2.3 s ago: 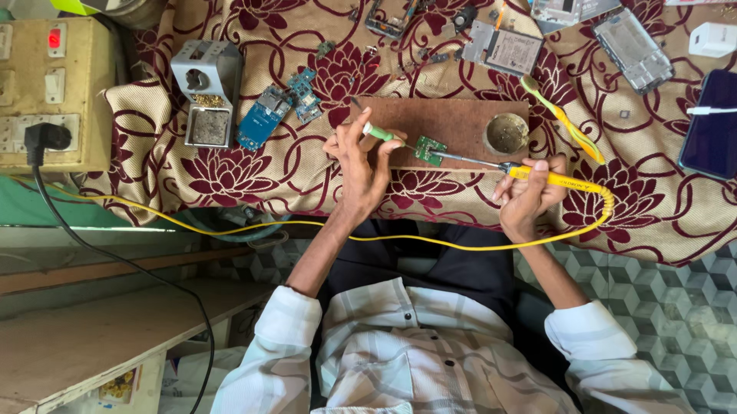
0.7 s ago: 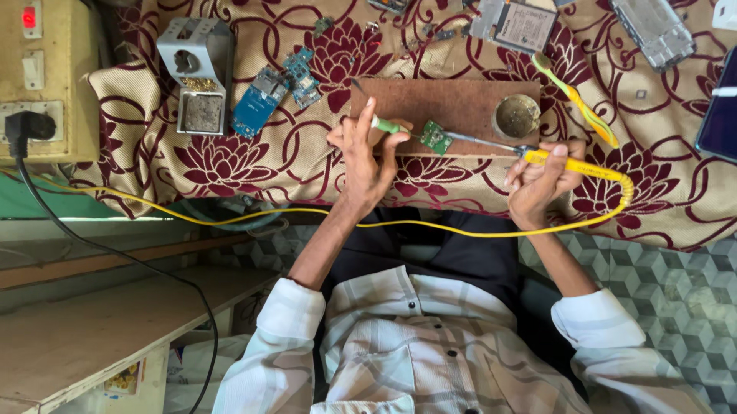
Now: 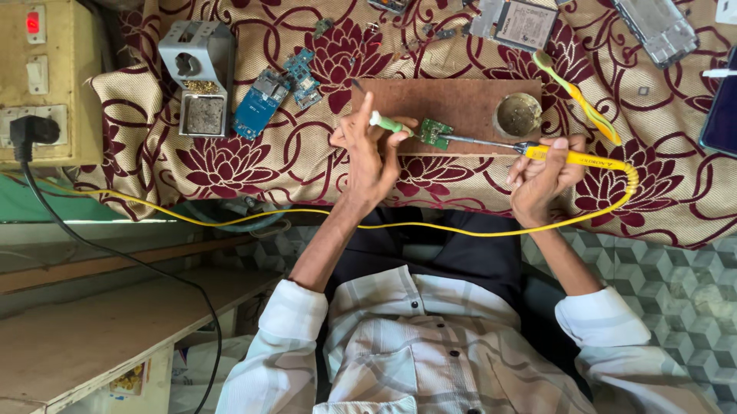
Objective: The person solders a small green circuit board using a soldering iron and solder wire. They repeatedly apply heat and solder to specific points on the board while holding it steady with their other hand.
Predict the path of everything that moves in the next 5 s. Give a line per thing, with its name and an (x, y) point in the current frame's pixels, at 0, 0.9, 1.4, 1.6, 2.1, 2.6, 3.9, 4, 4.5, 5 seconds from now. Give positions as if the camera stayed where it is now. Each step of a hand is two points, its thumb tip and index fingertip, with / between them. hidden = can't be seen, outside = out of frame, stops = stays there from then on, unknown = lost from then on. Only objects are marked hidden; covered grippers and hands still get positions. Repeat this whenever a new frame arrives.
left hand: (405, 130)/(370, 90) (401, 127)/(378, 98) (400, 125)/(380, 97) (401, 124)/(381, 98) (400, 127)/(377, 101) (400, 130)/(390, 106) (400, 128)/(384, 99) stops

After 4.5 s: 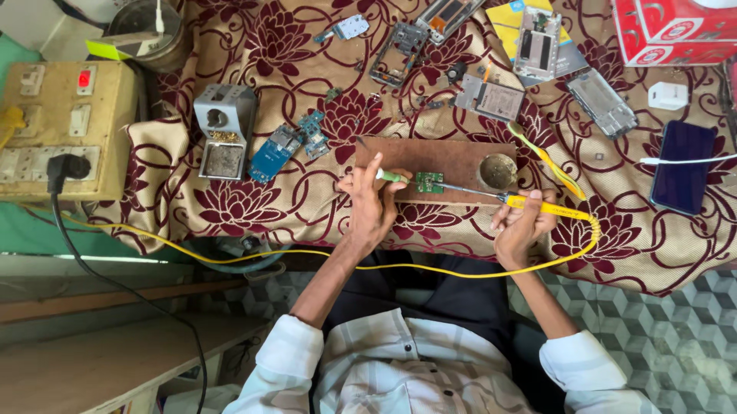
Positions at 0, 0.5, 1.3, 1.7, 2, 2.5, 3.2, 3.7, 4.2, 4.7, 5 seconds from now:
yellow soldering iron: (518, 202) (519, 203) (513, 202) (495, 191) (489, 174) (486, 173) (491, 173) (493, 172) (488, 175) stops
left hand: (395, 179)/(381, 153) (397, 179)/(381, 152) (393, 181)/(381, 155) (394, 181)/(382, 156) (395, 179)/(378, 151) (396, 176)/(378, 148) (403, 179)/(392, 151) (403, 180)/(396, 155) (398, 168)/(378, 136) (394, 173)/(393, 142) (395, 172)/(388, 143)
right hand: (539, 191)/(526, 198) (538, 193)/(529, 200) (528, 190)/(524, 200) (494, 179)/(503, 197) (483, 159)/(496, 182) (479, 159)/(494, 179) (485, 160)/(500, 180) (487, 157)/(503, 179) (483, 160)/(497, 179) (479, 158)/(493, 176) (476, 161)/(492, 182)

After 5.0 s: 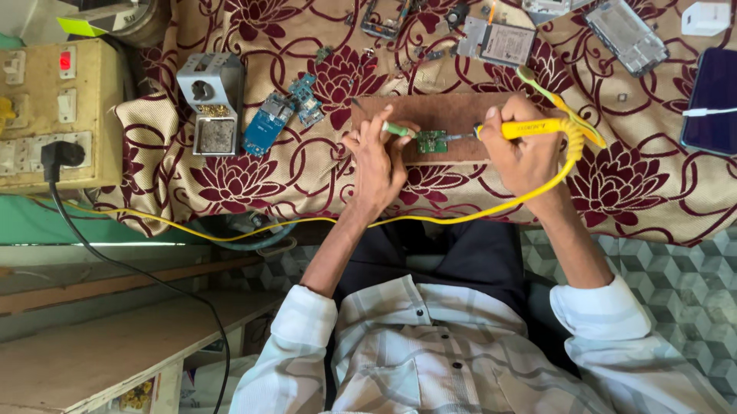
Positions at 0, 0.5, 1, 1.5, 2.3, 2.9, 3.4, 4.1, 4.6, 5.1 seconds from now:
yellow soldering iron: (496, 131) (508, 132) (506, 128) (513, 135) (521, 192) (528, 178) (520, 181) (506, 179) (503, 194) (493, 208)
green-handled screwdriver: (400, 131) (404, 132) (403, 135) (403, 137) (401, 136) (395, 139) (396, 147) (387, 148) (375, 146) (368, 144)
small green circuit board: (432, 141) (432, 141) (432, 141) (432, 141) (432, 141) (445, 137) (442, 143) (415, 151) stops
left hand: (400, 136)/(390, 104) (399, 142)/(395, 111) (402, 141)/(397, 114) (401, 140)/(394, 113) (402, 140)/(389, 121) (401, 138)/(380, 127) (400, 148)/(383, 140) (394, 144)/(373, 143) (383, 141)/(362, 139) (376, 141)/(351, 140)
right hand: (489, 116)/(507, 138) (497, 115)/(513, 138) (498, 113)/(512, 135) (505, 120)/(513, 136) (533, 192)/(528, 188) (535, 180)/(532, 175) (527, 178)/(526, 178) (517, 179)/(511, 173) (513, 195)/(509, 189) (493, 209)/(496, 199)

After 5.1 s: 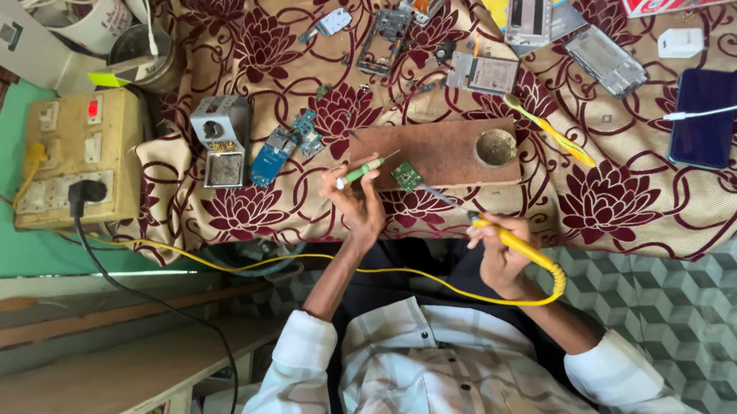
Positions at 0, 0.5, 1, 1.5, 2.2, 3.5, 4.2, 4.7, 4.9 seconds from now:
yellow soldering iron: (488, 228) (494, 219) (496, 215) (507, 203) (506, 185) (503, 192) (473, 144) (466, 139) (465, 134)
green-handled screwdriver: (363, 171) (362, 170) (368, 167) (382, 163) (380, 166) (380, 165) (383, 157) (382, 163) (386, 166)
small green circuit board: (407, 177) (409, 172) (412, 163) stops
left hand: (370, 168)/(346, 168) (368, 169)/(347, 167) (373, 168)/(350, 158) (384, 168)/(362, 142) (380, 169)/(350, 142) (384, 167)/(351, 138) (382, 164)/(368, 144) (389, 166)/(368, 149) (390, 166)/(370, 153)
right hand: (488, 229)/(491, 219) (495, 220)/(500, 210) (499, 217)/(501, 208) (513, 210)/(517, 196) (519, 182)/(509, 177) (508, 184)/(510, 188) (462, 134)/(483, 153) (445, 135)/(472, 149) (449, 131)/(462, 129)

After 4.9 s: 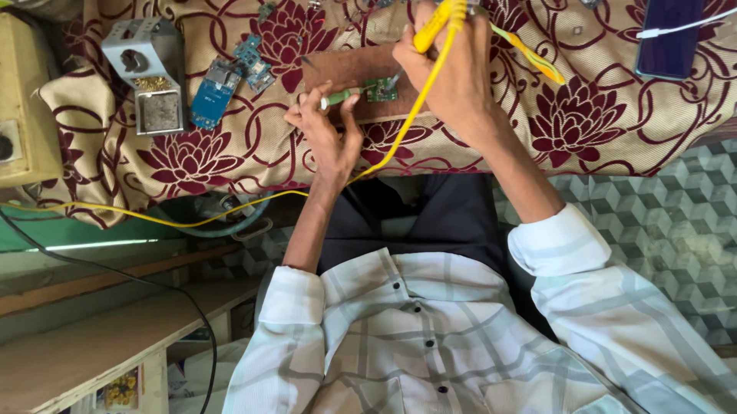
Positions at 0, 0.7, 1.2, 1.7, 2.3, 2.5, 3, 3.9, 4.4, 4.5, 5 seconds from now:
yellow soldering iron: (424, 40) (423, 43) (420, 48) (420, 51) (427, 55) (436, 67) (544, 89) (533, 86) (455, 132) (456, 127) (464, 115)
green-handled screwdriver: (343, 97) (345, 89) (332, 91) (331, 93) (334, 94) (334, 95) (326, 95) (317, 91) (338, 92) (341, 96) (329, 109)
left hand: (348, 98)/(323, 82) (345, 106)/(342, 89) (341, 91)/(306, 79) (342, 93)/(312, 75) (346, 94)/(321, 77) (348, 97)/(319, 78) (335, 93)/(303, 84) (329, 91)/(299, 80) (336, 101)/(316, 73) (335, 111)/(319, 79) (331, 116)/(310, 97)
right hand: (406, 39)/(419, 35) (400, 37)/(423, 55) (397, 43)/(424, 64) (399, 45)/(421, 56) (407, 47)/(429, 59) (424, 52)/(438, 71) (565, 69)/(560, 87) (541, 71)/(542, 88) (456, 125)/(456, 126) (457, 118)/(459, 121) (467, 109)/(467, 112)

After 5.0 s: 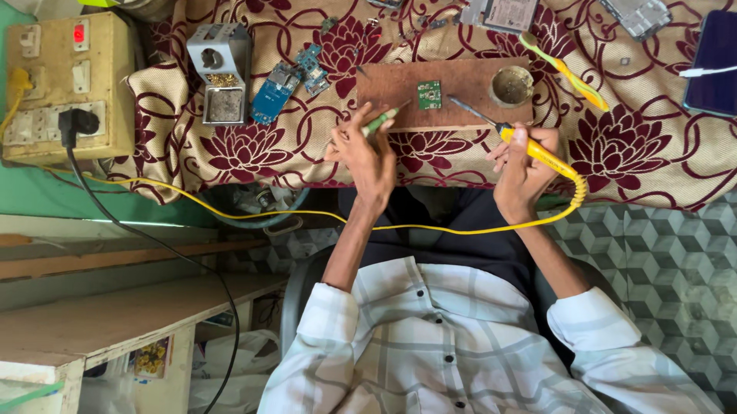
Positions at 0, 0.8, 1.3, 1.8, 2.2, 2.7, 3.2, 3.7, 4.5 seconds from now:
yellow soldering iron: (514, 138) (515, 146) (514, 145) (528, 142) (528, 135) (529, 127) (523, 128) stops
green-handled screwdriver: (382, 120) (386, 104) (382, 117) (390, 105) (389, 112) (382, 117) (383, 118) (379, 116) (378, 114)
left hand: (383, 127)/(367, 107) (388, 108)/(372, 89) (387, 115)/(357, 97) (388, 106)/(369, 78) (384, 119)/(360, 84) (377, 125)/(356, 96) (377, 125)/(356, 97) (375, 121)/(356, 99) (373, 118)/(360, 98)
right hand: (518, 132)/(517, 135) (518, 147)/(520, 140) (521, 145)/(519, 136) (538, 149)/(533, 135) (546, 131)/(532, 128) (546, 122)/(529, 120) (541, 119)/(524, 122) stops

